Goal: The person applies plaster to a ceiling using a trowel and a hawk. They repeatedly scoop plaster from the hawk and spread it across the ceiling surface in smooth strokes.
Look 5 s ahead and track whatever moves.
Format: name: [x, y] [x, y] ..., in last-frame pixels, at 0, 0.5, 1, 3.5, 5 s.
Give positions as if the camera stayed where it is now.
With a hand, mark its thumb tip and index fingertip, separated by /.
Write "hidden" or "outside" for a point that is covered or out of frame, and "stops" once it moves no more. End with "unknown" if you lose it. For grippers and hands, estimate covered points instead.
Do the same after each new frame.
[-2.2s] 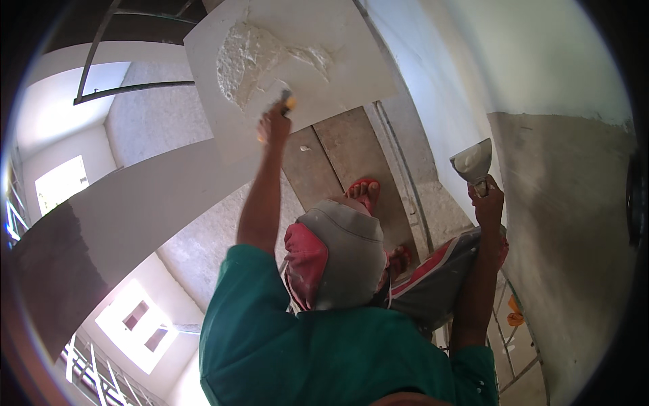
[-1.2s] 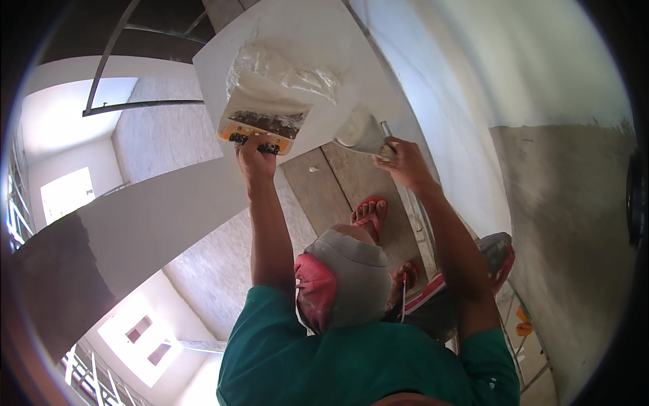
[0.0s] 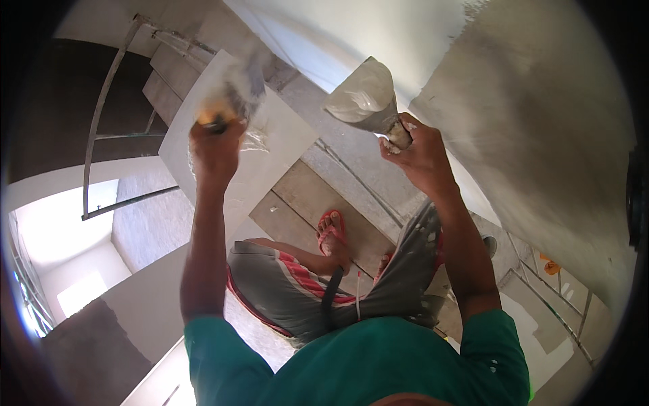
wide plastering trowel with yellow and black handle: [231, 99] [387, 171] [405, 168] [401, 111] [376, 128]
triangular metal putty knife: [370, 104] [415, 119] [454, 131] hidden hidden
left hand: [242, 127]/[236, 115] [371, 184]/[375, 163] [378, 190]/[384, 163] [397, 113]/[397, 109] [371, 132]/[369, 127]
right hand: [383, 144]/[393, 132] [408, 155]/[412, 144] [471, 153]/[476, 137] unknown

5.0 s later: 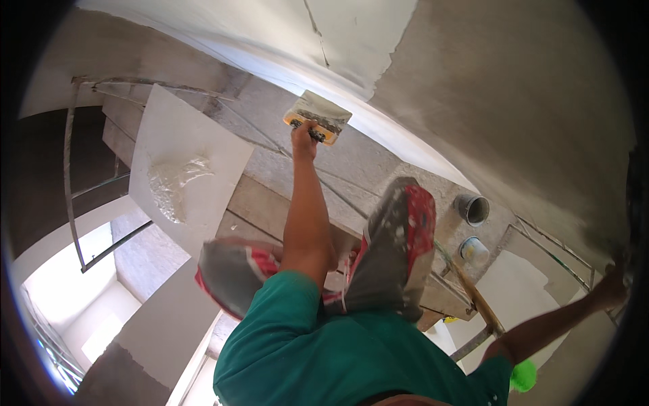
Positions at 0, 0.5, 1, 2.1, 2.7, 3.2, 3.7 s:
wide plastering trowel with yellow and black handle: [318, 116] [343, 107] [348, 96] [318, 106] [343, 103] [348, 88] hidden
left hand: [313, 121]/[311, 116] [339, 109]/[339, 109] [343, 96]/[344, 95] [309, 110]/[306, 102] [337, 104]/[337, 105] [341, 88]/[342, 87] unknown

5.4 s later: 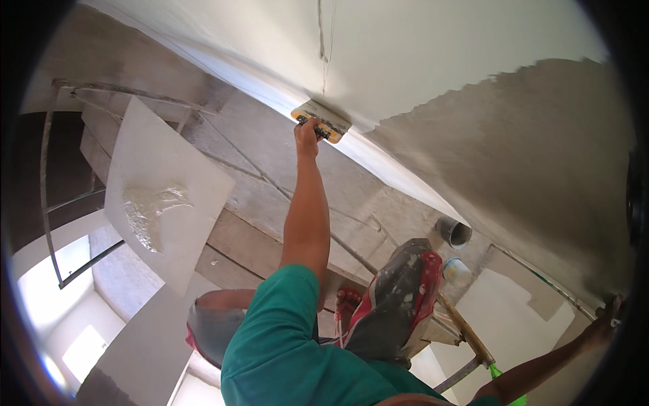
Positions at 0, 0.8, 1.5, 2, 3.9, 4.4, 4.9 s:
wide plastering trowel with yellow and black handle: [322, 120] hidden [179, 360] [336, 295] [349, 157] [356, 153] [365, 144]

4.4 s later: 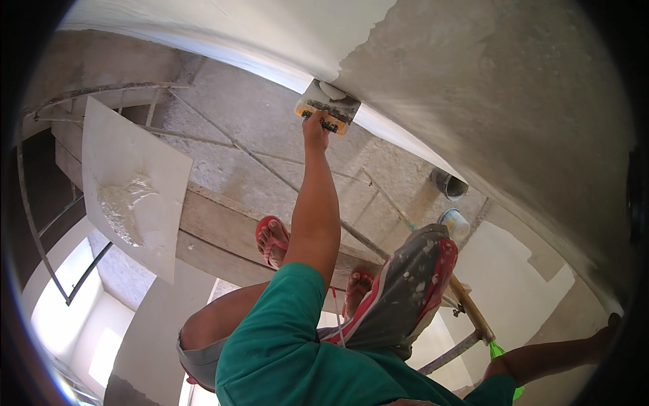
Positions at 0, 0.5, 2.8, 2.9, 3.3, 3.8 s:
wide plastering trowel with yellow and black handle: [328, 107] [329, 97] [318, 94] [327, 89] hidden [218, 116]
left hand: [323, 111]/[321, 107] [327, 97]/[324, 93] [316, 95]/[315, 93] [318, 89]/[316, 84] unknown

